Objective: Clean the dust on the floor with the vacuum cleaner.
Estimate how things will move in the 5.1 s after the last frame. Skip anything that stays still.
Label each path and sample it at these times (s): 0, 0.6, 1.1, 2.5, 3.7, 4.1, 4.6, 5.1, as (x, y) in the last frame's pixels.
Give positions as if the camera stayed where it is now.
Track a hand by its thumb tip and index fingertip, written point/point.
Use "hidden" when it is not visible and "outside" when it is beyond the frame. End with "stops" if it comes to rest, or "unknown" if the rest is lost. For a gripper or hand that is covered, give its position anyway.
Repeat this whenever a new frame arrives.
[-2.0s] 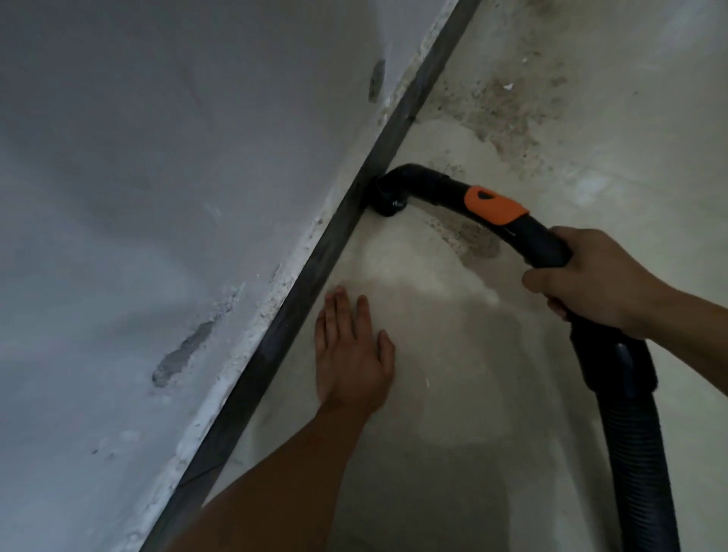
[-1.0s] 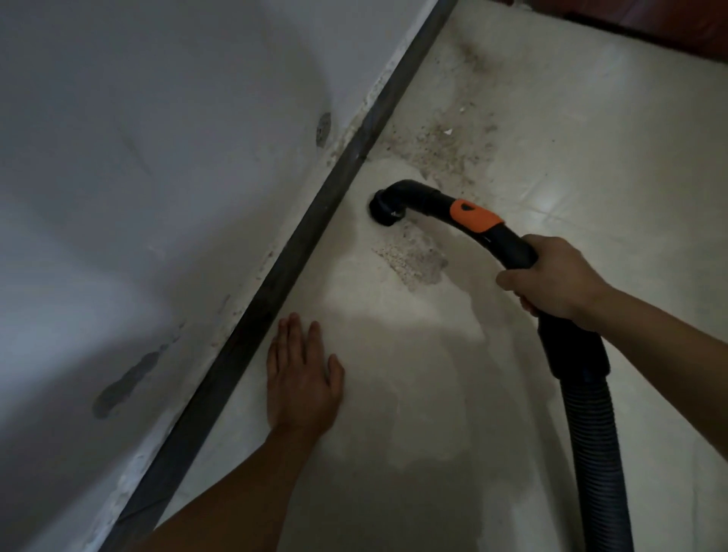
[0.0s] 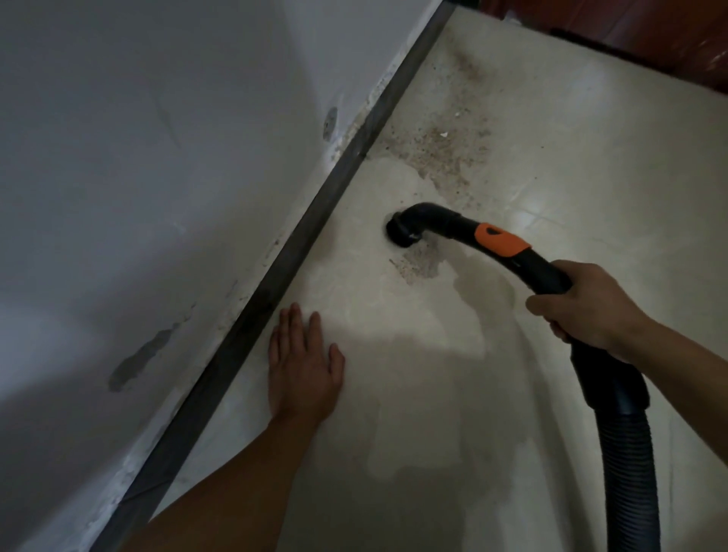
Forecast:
black vacuum hose with orange-trimmed handle and brush nozzle: (537, 270) (607, 328) (545, 321) (463, 347) (560, 350) (575, 307) (537, 292) (550, 266)
left hand: (330, 346)/(309, 315) (331, 346)/(309, 315) (333, 347)/(312, 316) (328, 348)/(306, 319) (392, 315)/(379, 290) (393, 313)/(376, 289) stops
right hand: (530, 306)/(537, 297) (593, 372)/(596, 359) (536, 357)/(543, 343) (458, 380)/(462, 364) (538, 374)/(551, 363) (551, 333)/(565, 323) (522, 321)/(533, 308) (532, 286)/(544, 282)

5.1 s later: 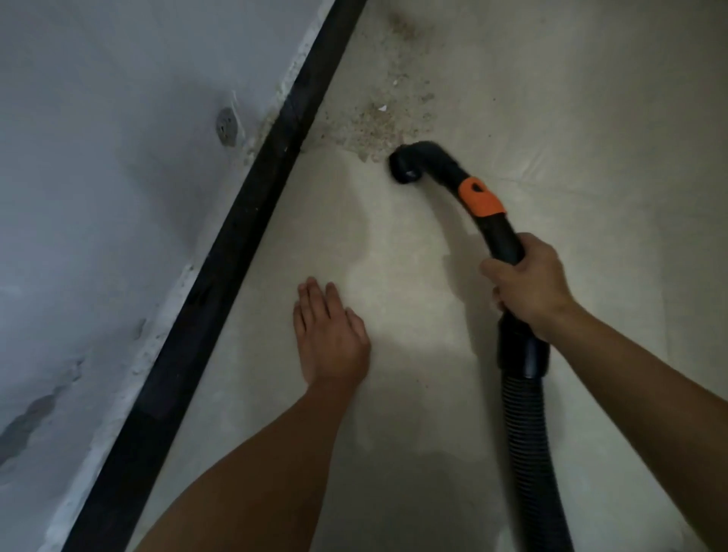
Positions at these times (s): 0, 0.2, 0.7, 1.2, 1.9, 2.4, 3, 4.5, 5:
black vacuum hose with orange-trimmed handle and brush nozzle: (499, 236) (495, 233) (578, 199) (466, 95) (422, 120) (434, 96) (466, 71) (495, 99) (516, 102)
left hand: (346, 313)/(327, 286) (344, 316)/(326, 292) (347, 311)/(336, 299) (340, 226)/(323, 216) (338, 226)/(318, 209) (336, 221)/(313, 199) (335, 222)/(313, 203) (335, 225)/(315, 205) (335, 228)/(314, 207)
right hand: (482, 262)/(496, 255) (477, 262)/(491, 254) (561, 240)/(570, 232) (458, 126)/(463, 118) (420, 151)/(425, 137) (434, 126)/(437, 119) (472, 105)/(473, 96) (494, 133)/(498, 119) (514, 135)/(517, 121)

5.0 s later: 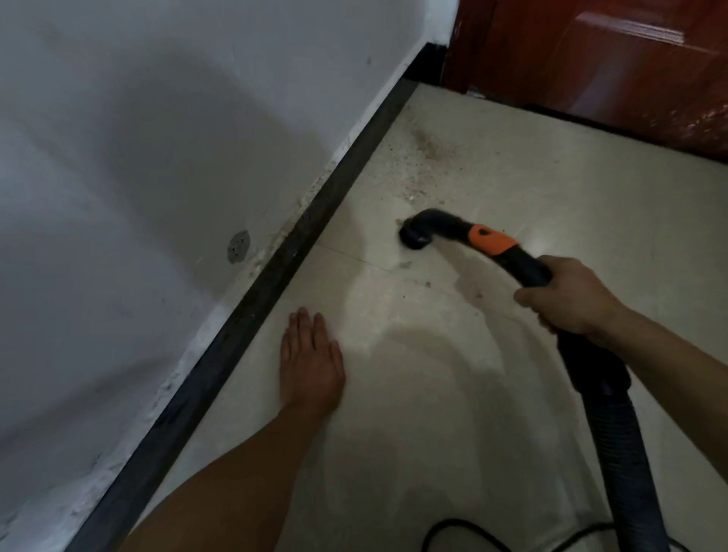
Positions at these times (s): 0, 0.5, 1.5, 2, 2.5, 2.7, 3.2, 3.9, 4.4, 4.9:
black vacuum hose with orange-trimmed handle and brush nozzle: (523, 266) (525, 297) (518, 339) (656, 392) (565, 336) (517, 326) (640, 331) (460, 171) (466, 182) (499, 181)
left hand: (330, 341)/(313, 314) (330, 343)/(313, 315) (321, 356)/(313, 324) (378, 344)/(374, 312) (366, 341)/(361, 314) (363, 341)/(357, 315) (368, 301)/(355, 279) (360, 261)/(342, 248) stops
right hand: (518, 297)/(523, 284) (530, 332)/(530, 319) (519, 376)/(521, 362) (646, 433)/(652, 423) (547, 365)/(558, 356) (508, 359)/(515, 343) (616, 358)/(627, 353) (455, 197)/(460, 190) (464, 209)/(465, 201) (499, 206)/(500, 199)

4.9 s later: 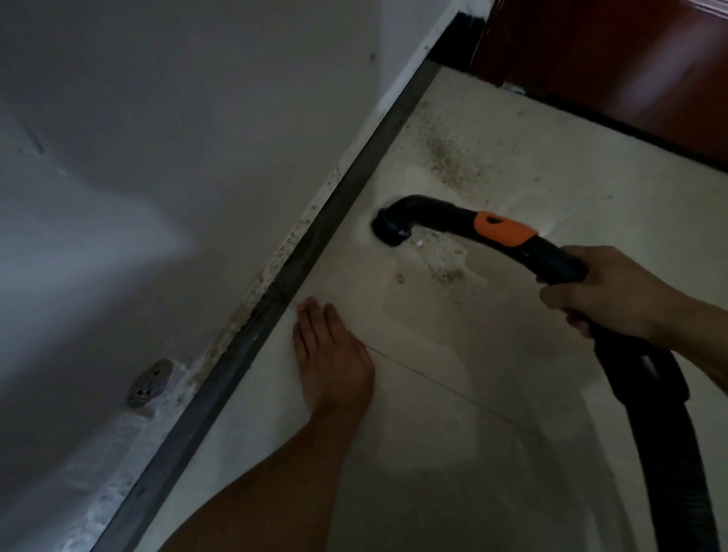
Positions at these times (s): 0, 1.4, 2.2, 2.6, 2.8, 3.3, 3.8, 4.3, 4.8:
black vacuum hose with orange-trimmed handle and brush nozzle: (547, 258) (639, 327) (652, 468) (623, 385) (564, 346) (625, 445) (495, 355) (673, 311) (557, 187)
left hand: (344, 336)/(323, 313) (345, 340)/(323, 310) (342, 439)/(323, 395) (350, 451)/(331, 397) (345, 455)/(328, 395) (345, 457)/(329, 400) (342, 451)/(328, 399) (407, 283)/(387, 255) (411, 284)/(386, 260)
right hand: (543, 295)/(544, 284) (622, 367)/(632, 356) (637, 514)/(647, 500) (598, 424)/(609, 414) (544, 388)/(555, 376) (600, 484)/(614, 474) (478, 388)/(493, 373) (641, 335)/(653, 334) (539, 214)/(548, 208)

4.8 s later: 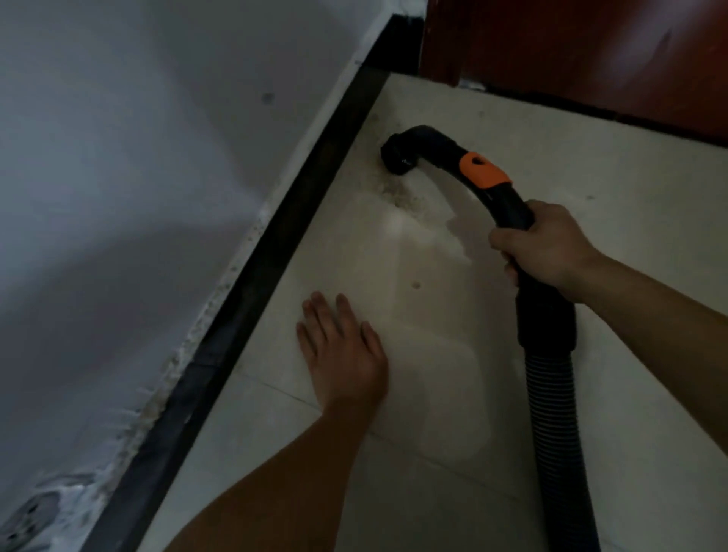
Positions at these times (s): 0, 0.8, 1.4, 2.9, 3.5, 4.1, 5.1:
black vacuum hose with orange-trimmed handle and brush nozzle: (507, 206) (518, 206) (593, 250) (616, 240) (533, 190) (474, 168) (570, 193)
left hand: (362, 327)/(337, 301) (361, 323)/(335, 300) (361, 326)/(335, 300) (370, 262)/(349, 236) (366, 258)/(349, 235) stops
right hand: (492, 238)/(501, 231) (508, 244)/(517, 233) (578, 293)/(591, 282) (592, 272)/(605, 263) (517, 220)/(525, 210) (463, 200)/(474, 186) (554, 229)/(565, 217)

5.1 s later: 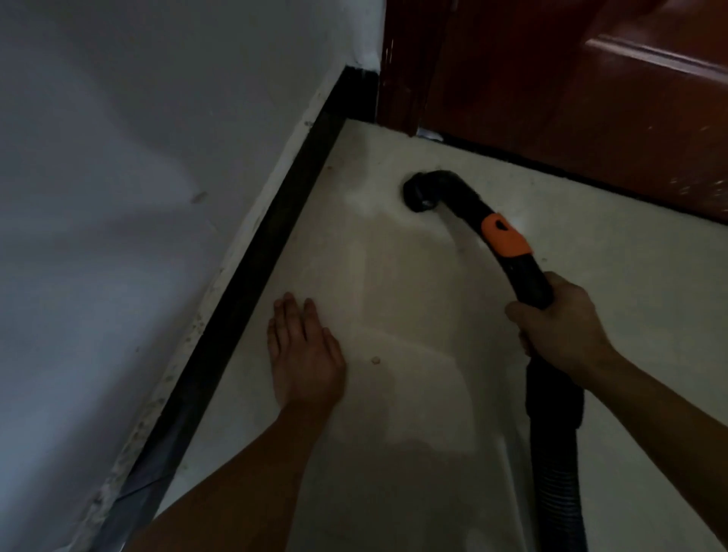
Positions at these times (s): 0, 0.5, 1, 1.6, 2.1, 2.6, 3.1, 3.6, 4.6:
black vacuum hose with orange-trimmed handle and brush nozzle: (526, 277) (556, 241) (455, 194) (450, 218) (528, 212) (619, 299) (688, 457) (620, 496) (400, 370)
left hand: (321, 332)/(303, 304) (320, 334)/(303, 304) (323, 331)/(305, 302) (321, 331)/(304, 303) (319, 333)/(302, 303) (319, 332)/(301, 304) (322, 335)/(301, 305) (314, 385)/(295, 354) (275, 425)/(272, 378)
right hand: (511, 310)/(522, 301) (532, 270)/(546, 262) (438, 221)/(451, 211) (442, 250)/(449, 237) (512, 244)/(524, 231) (596, 331)/(609, 320) (664, 499)/(676, 484) (602, 537)/(612, 521) (395, 409)/(402, 397)

